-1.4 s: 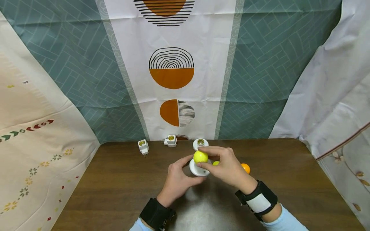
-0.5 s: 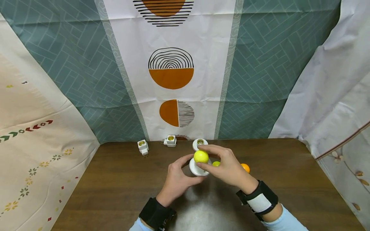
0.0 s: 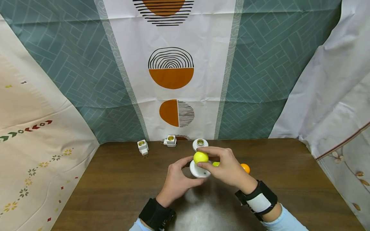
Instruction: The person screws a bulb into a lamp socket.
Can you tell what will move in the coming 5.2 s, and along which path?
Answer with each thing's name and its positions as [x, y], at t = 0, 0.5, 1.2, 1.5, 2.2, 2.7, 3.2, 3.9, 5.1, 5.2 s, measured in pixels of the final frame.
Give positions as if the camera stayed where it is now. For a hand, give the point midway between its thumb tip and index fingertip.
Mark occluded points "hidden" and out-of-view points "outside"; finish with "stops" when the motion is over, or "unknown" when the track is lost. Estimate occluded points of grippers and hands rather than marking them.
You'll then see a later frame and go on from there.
yellow light bulb: [201, 158] [201, 157] [201, 159] [201, 159] [201, 158] [201, 157] [196, 153] [197, 154] [206, 156] [210, 152]
round white lamp socket: [199, 169] [199, 167] [200, 170] [199, 170] [200, 169] [201, 168] [198, 164] [200, 165] [206, 165] [209, 162]
left hand: [199, 168] [199, 167] [199, 168] [199, 168] [199, 166] [198, 166] [195, 163] stops
right hand: [196, 158] [197, 158] [196, 160] [196, 160] [197, 159] [199, 158] [206, 158] [202, 164] [205, 164] [208, 161]

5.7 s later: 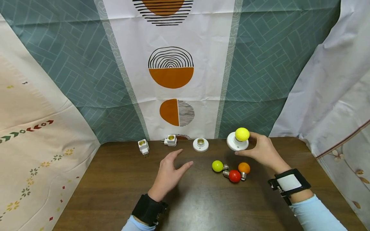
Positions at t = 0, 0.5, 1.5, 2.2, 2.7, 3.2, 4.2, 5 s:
yellow light bulb: [242, 134] [261, 135] [263, 139] stops
round white lamp socket: [238, 142] [255, 141] [259, 144] stops
left hand: [185, 156] [181, 158] [181, 160] [181, 161] [178, 159] [178, 155] [188, 150] [198, 145]
right hand: [238, 145] [256, 146] [259, 150] [259, 151] [265, 141] [237, 136] [225, 150] [231, 148]

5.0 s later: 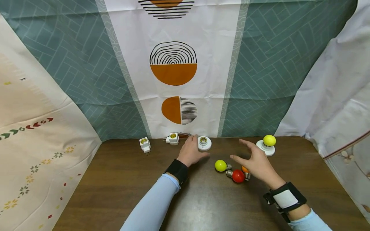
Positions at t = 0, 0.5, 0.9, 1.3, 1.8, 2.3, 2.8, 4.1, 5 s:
round white lamp socket: [204, 142] [204, 142] [204, 143] [202, 146] [199, 147] [196, 149] [196, 154] [199, 164] [199, 167]
orange light bulb: [245, 169] [245, 169] [245, 169] [245, 169] [245, 169] [245, 169] [245, 169] [250, 169] [256, 155]
left hand: [201, 144] [203, 144] [202, 146] [200, 150] [197, 149] [194, 150] [193, 156] [196, 165] [197, 168]
right hand: [235, 148] [235, 149] [234, 150] [234, 151] [239, 147] [245, 149] [249, 155] [248, 168] [252, 153]

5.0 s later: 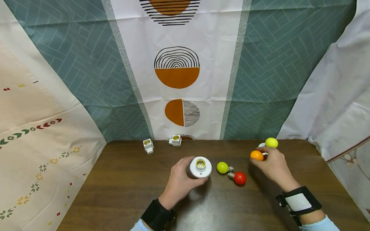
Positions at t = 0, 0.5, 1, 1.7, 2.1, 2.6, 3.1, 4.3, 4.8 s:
orange light bulb: [257, 156] [244, 150] [226, 152] [208, 159] stops
left hand: [199, 168] [200, 167] [202, 168] [203, 169] stops
right hand: [253, 155] [240, 150] [223, 151] [206, 160] [204, 161] [204, 162] [204, 161] [206, 162] [207, 160]

